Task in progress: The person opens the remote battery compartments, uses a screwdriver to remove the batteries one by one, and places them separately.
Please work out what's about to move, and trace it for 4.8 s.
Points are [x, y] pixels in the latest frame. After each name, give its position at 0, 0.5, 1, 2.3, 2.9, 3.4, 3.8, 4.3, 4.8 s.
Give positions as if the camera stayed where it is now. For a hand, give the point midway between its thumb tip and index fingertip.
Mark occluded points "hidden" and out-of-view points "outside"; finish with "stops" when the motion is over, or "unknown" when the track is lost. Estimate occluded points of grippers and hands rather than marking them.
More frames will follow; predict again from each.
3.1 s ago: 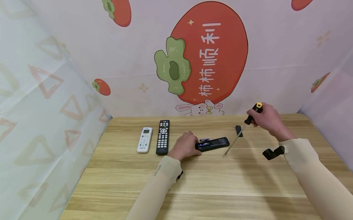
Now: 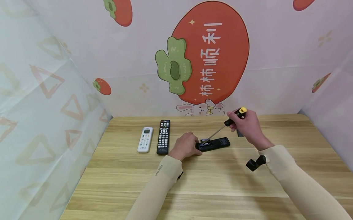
black and yellow screwdriver: [225, 125] [223, 126] [219, 129] [212, 136] [209, 140] [213, 140] [212, 144] [212, 148] [217, 145]
small black remote: [214, 144] [214, 144] [214, 144] [208, 146] [203, 147] [207, 146] [204, 147] [204, 146] [207, 147]
blue battery: [205, 144] [205, 144] [205, 144] [205, 144] [204, 144] [203, 145] [203, 146] [202, 127] [196, 116]
right hand: [226, 115] [224, 116] [218, 123] [204, 137] [202, 143] [205, 144] [204, 147] [206, 151] [208, 148]

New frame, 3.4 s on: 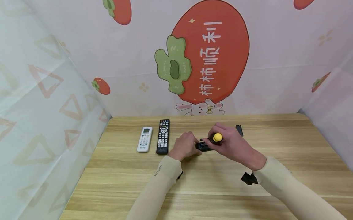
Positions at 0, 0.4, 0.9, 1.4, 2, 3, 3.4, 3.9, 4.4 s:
black and yellow screwdriver: [213, 140] [211, 143] [211, 148] [217, 145] [222, 139] [242, 130] [252, 129] [264, 133] [269, 136]
blue battery: [203, 144] [203, 145] [202, 127] [196, 116] stops
right hand: [205, 143] [204, 147] [207, 151] [208, 147] [216, 143] [236, 127] [244, 121] [255, 123] [261, 125]

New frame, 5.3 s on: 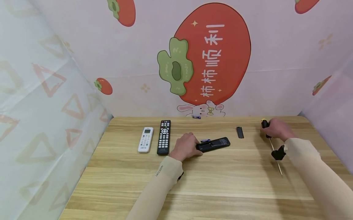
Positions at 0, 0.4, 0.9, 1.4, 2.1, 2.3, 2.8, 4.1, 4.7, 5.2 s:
small black remote: [214, 144] [214, 144] [214, 144] [214, 145] [214, 145] [215, 143] [217, 140] [221, 141] [230, 139] [231, 137]
left hand: [199, 150] [199, 150] [199, 150] [198, 150] [201, 151] [203, 151] [207, 146] [216, 153] [202, 146] [181, 138]
right hand: [263, 133] [263, 134] [262, 135] [260, 129] [247, 128] [242, 130] [232, 135] [220, 138] [227, 133] [228, 133]

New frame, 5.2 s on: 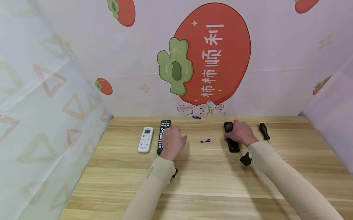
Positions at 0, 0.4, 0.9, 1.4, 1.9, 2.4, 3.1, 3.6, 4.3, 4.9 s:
long black remote with white buttons: [163, 136] [165, 136] [166, 135] [168, 133] [180, 132] [188, 135] [203, 152] stops
left hand: [181, 138] [166, 133] [164, 134] [166, 133] [179, 128] [188, 133] [203, 153] [203, 158] [201, 151] [195, 142]
right hand: [228, 133] [229, 134] [230, 134] [231, 133] [228, 135] [227, 136] [229, 135] [225, 140] [214, 158] [213, 156]

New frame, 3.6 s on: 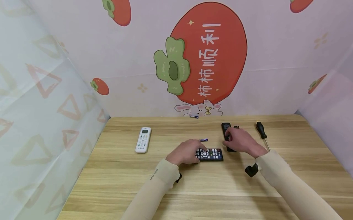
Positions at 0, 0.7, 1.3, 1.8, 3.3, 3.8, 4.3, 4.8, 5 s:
long black remote with white buttons: [201, 155] [200, 154] [200, 154] [199, 151] [201, 147] [203, 150] stops
left hand: [201, 157] [199, 151] [192, 141] [191, 139] [195, 143] [196, 144] [198, 147] [202, 153] [203, 154]
right hand: [222, 140] [211, 157] [211, 156] [210, 152] [213, 146] stops

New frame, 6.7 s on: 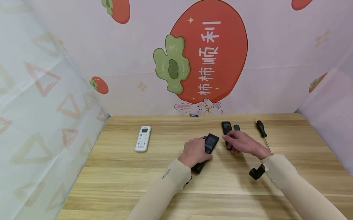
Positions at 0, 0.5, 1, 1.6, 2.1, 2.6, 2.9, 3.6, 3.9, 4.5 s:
long black remote with white buttons: [206, 153] [202, 150] [203, 147] [204, 145] stops
blue battery: [204, 137] [195, 129] [189, 123] stops
left hand: [205, 153] [203, 149] [204, 146] [205, 143] [206, 141] [203, 137] [202, 138] [201, 149] stops
right hand: [222, 139] [220, 140] [221, 140] [220, 141] [220, 141] [219, 144] [219, 144] [212, 148] [210, 150] [205, 153]

